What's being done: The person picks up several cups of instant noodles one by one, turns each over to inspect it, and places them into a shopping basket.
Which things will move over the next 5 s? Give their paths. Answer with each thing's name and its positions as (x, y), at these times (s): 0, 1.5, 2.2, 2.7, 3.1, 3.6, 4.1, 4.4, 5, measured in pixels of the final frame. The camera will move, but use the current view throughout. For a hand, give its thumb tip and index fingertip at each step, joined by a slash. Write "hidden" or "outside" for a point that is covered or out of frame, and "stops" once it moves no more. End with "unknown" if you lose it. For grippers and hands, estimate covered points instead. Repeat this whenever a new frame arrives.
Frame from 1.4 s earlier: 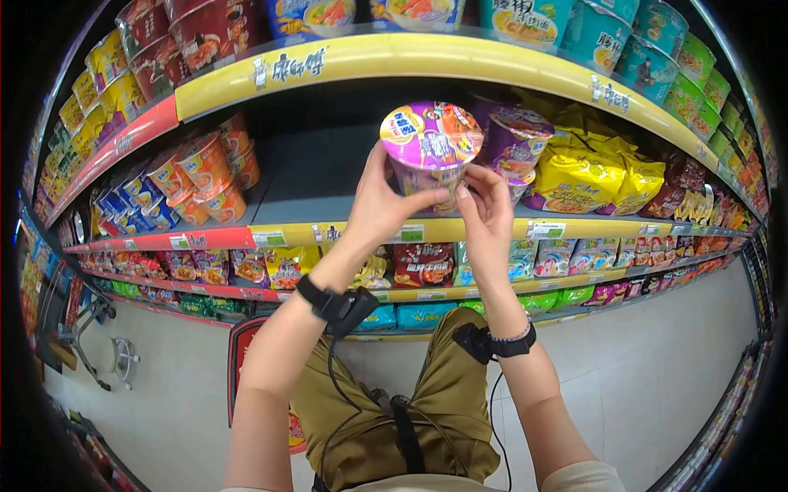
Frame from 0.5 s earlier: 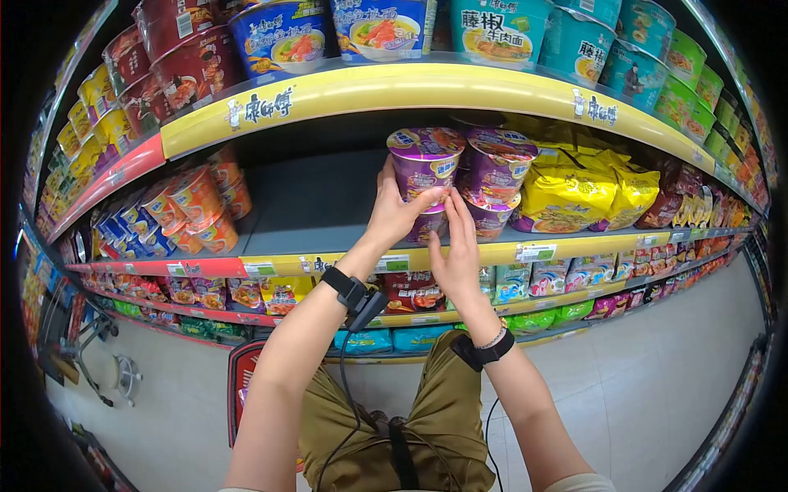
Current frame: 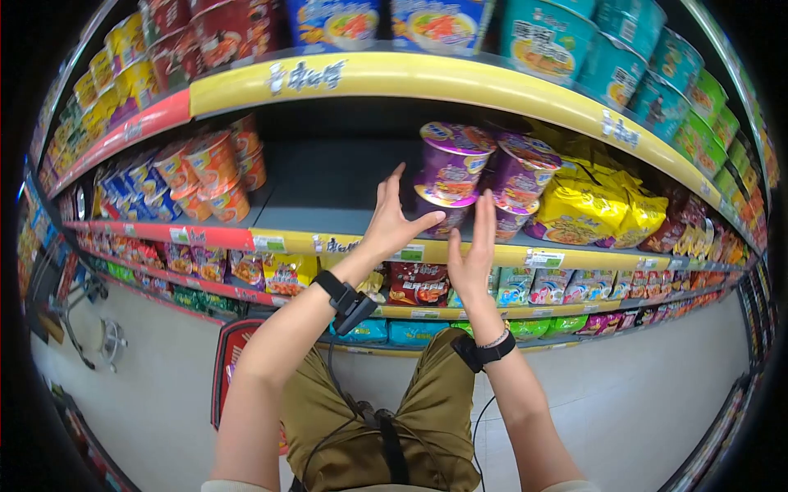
purple instant noodle cup: (453, 160) (453, 160) (453, 160) (453, 160) (453, 160) (453, 160) (444, 136) (442, 134) (436, 133)
purple instant noodle cup: (443, 212) (443, 212) (443, 212) (443, 212) (443, 212) (443, 212) (436, 172) (434, 168) (429, 165)
purple instant noodle cup: hidden (262, 389) (309, 333) (330, 323) (333, 309) (346, 177) (361, 192) stops
left hand: (439, 213)/(396, 167) (268, 394)/(242, 389) (298, 351)/(300, 344) (287, 336)/(349, 338) (342, 352)/(331, 313) (369, 198)/(331, 171) (374, 217)/(331, 180) unknown
right hand: (461, 231)/(484, 195) (274, 365)/(264, 372) (322, 328)/(321, 317) (353, 333)/(353, 314) (338, 338)/(369, 290) (419, 239)/(431, 208) (416, 210)/(428, 181) (414, 211)/(428, 184) (410, 216)/(429, 184)

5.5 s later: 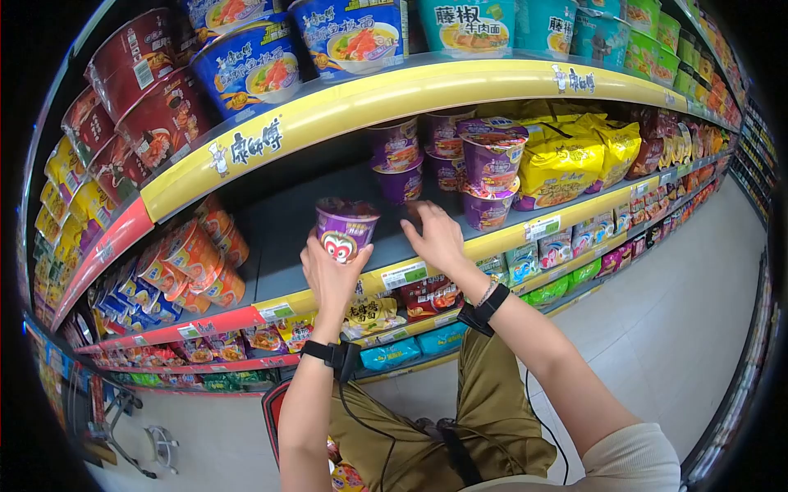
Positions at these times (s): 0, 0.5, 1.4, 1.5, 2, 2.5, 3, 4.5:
purple instant noodle cup: (346, 230) (418, 206) (398, 220) (404, 217) (412, 214) (427, 208) (429, 209) (433, 222)
left hand: (369, 248)/(315, 228) (436, 228)/(394, 204) (347, 210)/(356, 204) (347, 211)/(356, 201) (391, 212)/(381, 205) (437, 235)/(391, 207) (439, 246)/(391, 206) (295, 441)/(266, 439)
right hand: (406, 222)/(414, 205) (445, 225)/(449, 197) (444, 236)/(450, 194) (443, 238)/(449, 196) (446, 236)/(453, 200) (457, 262)/(458, 239) (457, 262)/(459, 238) (326, 437)/(320, 446)

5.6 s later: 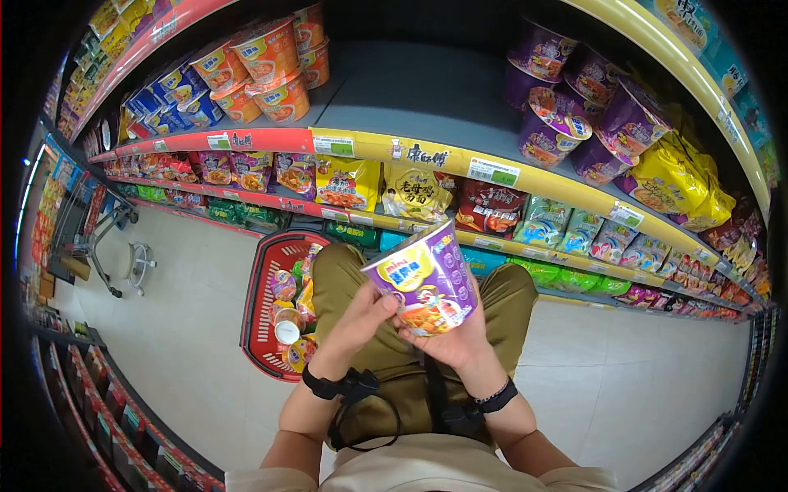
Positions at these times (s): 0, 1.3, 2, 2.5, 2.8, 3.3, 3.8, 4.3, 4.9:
purple instant noodle cup: (425, 283) (541, 130) (576, 94) stops
purple instant noodle cup: (315, 262) (315, 262) (315, 262) (315, 262) (315, 262) (315, 262) (315, 262) (315, 259) (290, 251)
left hand: (388, 295)/(397, 269) (553, 190)/(514, 105) (567, 115)/(529, 54) (308, 193)/(291, 172) (272, 268)/(263, 263) (301, 280)/(294, 282) (314, 276)/(315, 278) (320, 272)/(301, 269) (301, 267)/(299, 266)
right hand: (460, 267)/(409, 264) (551, 192)/(595, 151) unknown

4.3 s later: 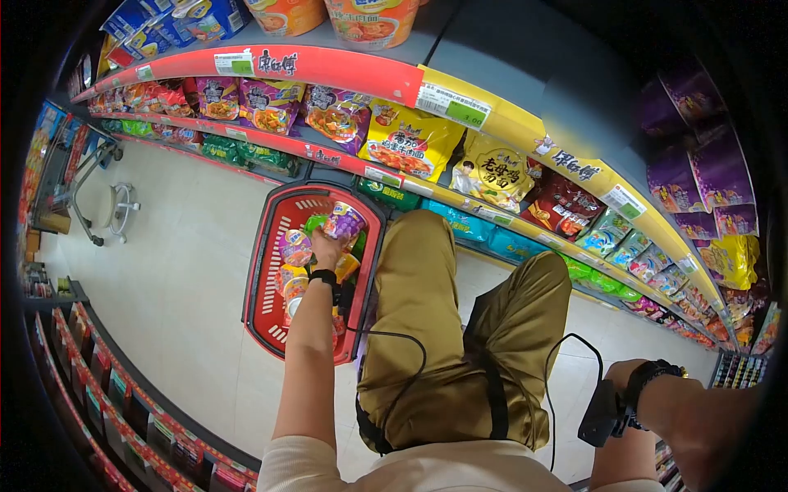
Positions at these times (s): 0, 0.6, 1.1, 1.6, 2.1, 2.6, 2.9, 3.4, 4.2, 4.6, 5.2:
purple instant noodle cup: (342, 224) (328, 228) (588, 313) (635, 357) (632, 364) (626, 367) (667, 310) (654, 139) (648, 138) stops
left hand: (343, 235)/(319, 228) (334, 243)/(327, 236) (538, 355)/(509, 282) (591, 402)/(600, 299) (595, 413)/(592, 296) (573, 394)/(604, 316) (620, 365)/(620, 238) (642, 176)/(622, 105) (619, 178)/(618, 89) (559, 196)/(576, 141) (317, 238)/(296, 228)

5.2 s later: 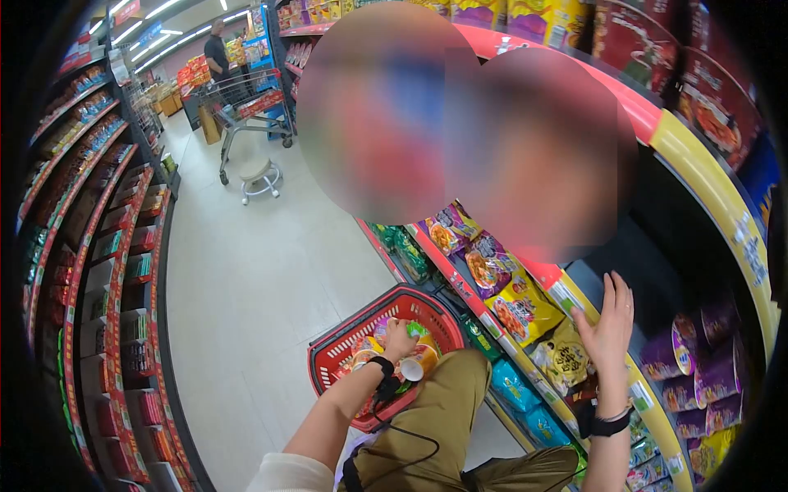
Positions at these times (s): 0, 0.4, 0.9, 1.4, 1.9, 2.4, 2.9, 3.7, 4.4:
purple instant noodle cup: (388, 331) (392, 327) (388, 329) (421, 334) (522, 396) (566, 437) (578, 453) (702, 324) (704, 330)
left hand: (418, 336)/(408, 319) (404, 333)/(385, 313) (396, 341)/(397, 316) (407, 335)/(398, 313) (510, 419)/(502, 351) (574, 467)/(577, 387) (573, 479)/(582, 407) (692, 356)/(694, 296) (667, 381)/(673, 311)
right hand: (586, 306)/(611, 278) (569, 306)/(598, 271) (569, 305)/(593, 266) (525, 334)/(548, 292) (562, 411)/(521, 388) (588, 466)/(574, 436) (608, 458)/(579, 436) (672, 393)/(696, 371) (644, 404)/(664, 392)

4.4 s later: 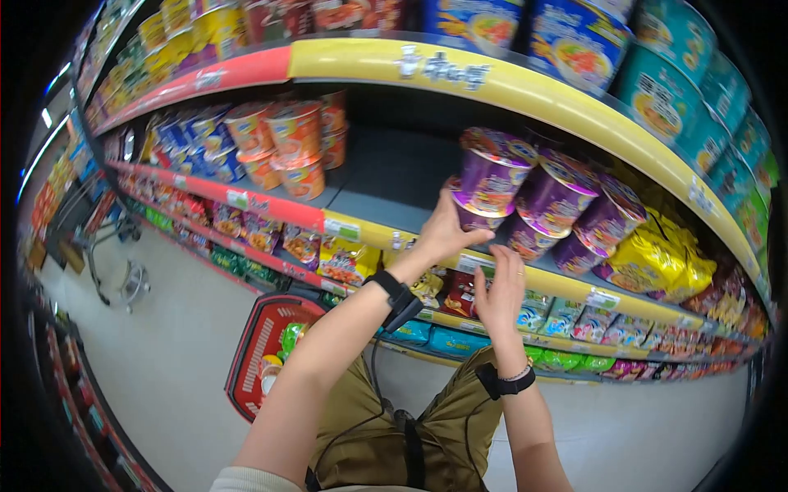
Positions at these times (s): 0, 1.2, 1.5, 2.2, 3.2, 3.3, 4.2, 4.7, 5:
red noodle cup with yellow lid: hidden (270, 370) (269, 367) (289, 372) (338, 195) (351, 170) (361, 161) stops
left hand: (491, 237)/(455, 177) (285, 378)/(261, 379) (261, 376)/(267, 374) (310, 396)/(288, 371) (344, 237)/(309, 198) (353, 208)/(322, 173) (351, 210)/(346, 189) (273, 349)/(265, 345) (291, 409)/(270, 402)
right hand: (483, 270)/(496, 248) (291, 381)/(286, 382) (297, 377)/(294, 375) (313, 381)/(304, 355) (328, 236)/(376, 179) (339, 203)/(383, 160) (366, 201)/(364, 192) (359, 204)/(359, 201) (275, 373)/(273, 367)

